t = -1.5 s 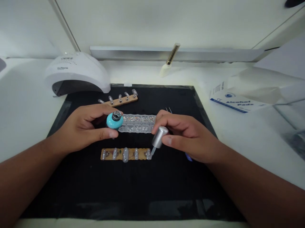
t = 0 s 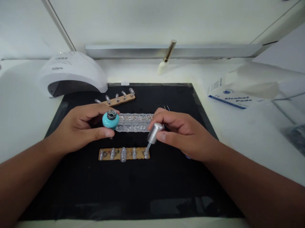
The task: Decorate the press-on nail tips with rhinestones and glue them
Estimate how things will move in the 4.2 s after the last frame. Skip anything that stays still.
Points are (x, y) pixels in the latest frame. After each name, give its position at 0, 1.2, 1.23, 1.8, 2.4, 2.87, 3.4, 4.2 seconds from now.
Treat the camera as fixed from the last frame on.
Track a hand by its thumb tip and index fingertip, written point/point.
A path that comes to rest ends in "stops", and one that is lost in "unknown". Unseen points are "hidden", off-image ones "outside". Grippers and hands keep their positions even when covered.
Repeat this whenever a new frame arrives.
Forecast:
left hand: (116, 130)/(119, 120) (115, 131)/(121, 119) (114, 131)/(121, 119) (114, 131)/(120, 116) (114, 131)/(120, 117) (114, 132)/(119, 117) (113, 132)/(119, 115) (113, 131)/(117, 114)

